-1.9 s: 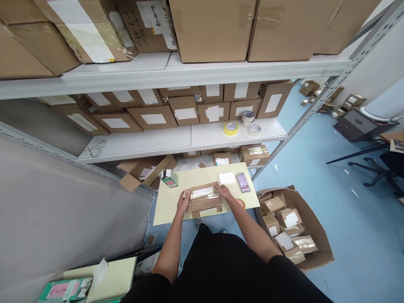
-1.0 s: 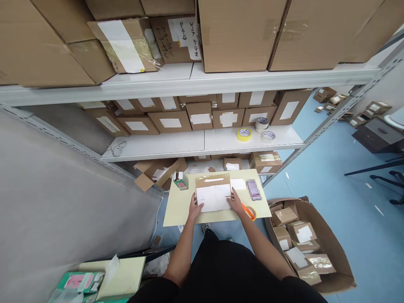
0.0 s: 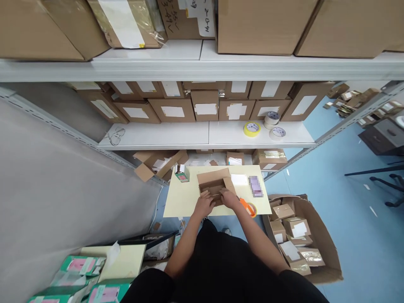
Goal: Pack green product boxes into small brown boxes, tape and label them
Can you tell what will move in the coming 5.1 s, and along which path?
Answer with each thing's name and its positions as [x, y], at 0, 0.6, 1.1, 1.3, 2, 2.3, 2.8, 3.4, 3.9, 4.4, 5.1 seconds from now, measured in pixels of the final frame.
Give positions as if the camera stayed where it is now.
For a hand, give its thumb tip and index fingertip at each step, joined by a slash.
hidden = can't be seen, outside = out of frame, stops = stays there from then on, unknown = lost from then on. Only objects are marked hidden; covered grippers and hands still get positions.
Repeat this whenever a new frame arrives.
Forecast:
small brown cardboard box: [216, 186] [217, 189] [214, 197] [208, 212] [160, 300] outside outside outside outside outside outside
left hand: [215, 202]/[217, 198] [208, 206]/[208, 205] [207, 218]/[210, 216] [202, 239]/[206, 234] outside outside outside outside outside outside outside
right hand: [220, 196]/[215, 191] [228, 202]/[226, 185] [223, 204]/[223, 187] [218, 213]/[215, 196] [169, 293]/[150, 281] outside outside outside outside outside outside

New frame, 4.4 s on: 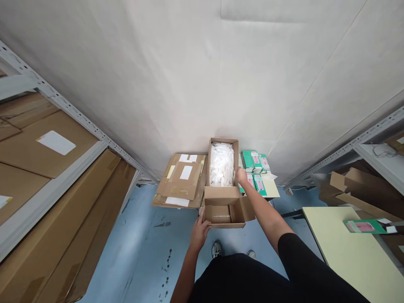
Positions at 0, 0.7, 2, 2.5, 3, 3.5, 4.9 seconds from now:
small brown cardboard box: [225, 210] [223, 210] [228, 199] [281, 209] outside outside [403, 257]
green product box: [365, 226] [365, 226] [365, 226] [365, 226] [365, 226] [365, 226] [373, 213]
wad of white packing paper: hidden hidden [226, 203] [279, 213] [396, 274] outside [384, 241]
left hand: [208, 226]/[211, 227] [209, 226]/[211, 228] [217, 216]/[219, 215] [258, 221]/[260, 222] [352, 255]/[354, 258] [362, 250]/[367, 254] [384, 199]/[385, 192]
right hand: [238, 171]/[238, 170] [234, 169]/[234, 166] [229, 208]/[229, 196] [294, 217]/[292, 205] outside outside outside/[403, 228]

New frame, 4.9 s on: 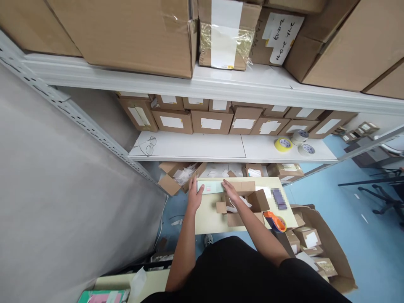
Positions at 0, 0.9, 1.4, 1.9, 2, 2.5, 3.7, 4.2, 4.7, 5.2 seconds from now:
small brown cardboard box: [242, 204] [242, 201] [245, 204] [263, 226] [263, 233] outside outside outside outside [265, 237]
green product box: [211, 187] [238, 201] [241, 206] [257, 228] [256, 233] outside outside outside outside [257, 238]
piece of white packing paper: hidden hidden hidden hidden hidden hidden outside outside outside [268, 243]
left hand: [202, 185]/[196, 176] [236, 218]/[235, 205] [235, 216]/[235, 216] [254, 248]/[255, 247] [256, 257]/[257, 256] outside outside outside outside [262, 263]/[262, 258]
right hand: [223, 183]/[222, 179] [259, 201]/[260, 193] [261, 212]/[261, 198] [282, 236]/[279, 221] [283, 241]/[278, 225] outside outside outside outside [283, 241]/[278, 228]

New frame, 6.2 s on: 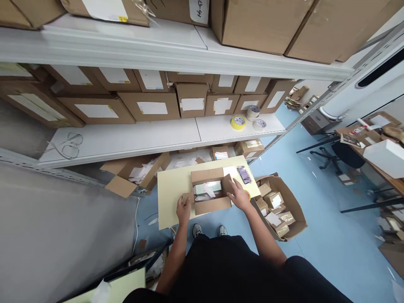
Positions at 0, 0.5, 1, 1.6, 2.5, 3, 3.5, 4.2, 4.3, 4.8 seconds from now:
orange and blue tape dispenser: [247, 195] [247, 195] [247, 195] [247, 195] [238, 192] [220, 179] [220, 185] stops
left hand: [189, 198]/[183, 195] [201, 215]/[203, 197] [197, 199]/[193, 190] [198, 183]/[192, 178] [197, 183]/[193, 184] [198, 183]/[194, 182] [201, 181]/[193, 175] [211, 177]/[213, 179] [211, 178]/[212, 180] [191, 180]/[192, 180]
right hand: [229, 193]/[228, 180] [225, 201]/[225, 189] [227, 193]/[231, 189] [226, 191]/[228, 187] [238, 196]/[238, 193] [223, 186]/[222, 177] [222, 190]/[221, 187] [220, 189]/[220, 186] [220, 188]/[220, 186] [222, 186]/[224, 185]

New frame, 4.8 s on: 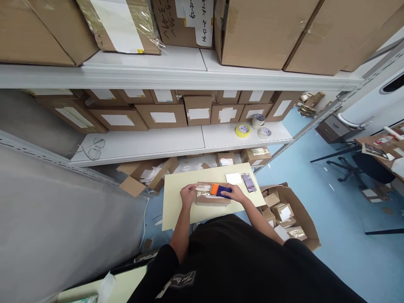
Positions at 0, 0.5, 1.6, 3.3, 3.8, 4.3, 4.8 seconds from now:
small brown cardboard box: [211, 195] [211, 195] [213, 196] hidden [192, 194] [230, 195] [225, 191]
orange and blue tape dispenser: [220, 191] [221, 192] [221, 192] [213, 192] [193, 191] [234, 192] [250, 198]
left hand: [193, 184]/[195, 185] [188, 189]/[189, 193] [204, 197]/[199, 189] unknown
right hand: [223, 193]/[225, 192] [223, 192]/[225, 192] [221, 193]/[225, 192] [217, 192]/[223, 194] [195, 190]/[203, 189] [233, 194]/[239, 193] [247, 198]/[253, 199]

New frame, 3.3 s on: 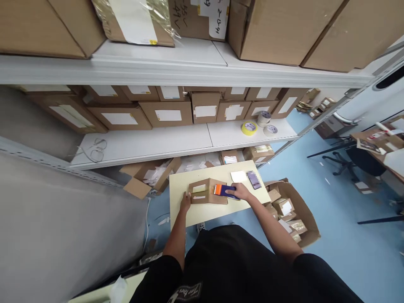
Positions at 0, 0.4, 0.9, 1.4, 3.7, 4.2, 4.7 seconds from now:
small brown cardboard box: hidden [203, 194] [238, 193] [232, 190] [203, 190] stops
orange and blue tape dispenser: [224, 191] [204, 190] [242, 190] [257, 195] [204, 188] [236, 186] [237, 189]
right hand: [227, 191]/[232, 192] [205, 190]/[212, 188] [243, 193]/[248, 191] [257, 196]/[262, 197] [206, 187]/[209, 183] [233, 185]/[236, 183] [235, 195]/[234, 193]

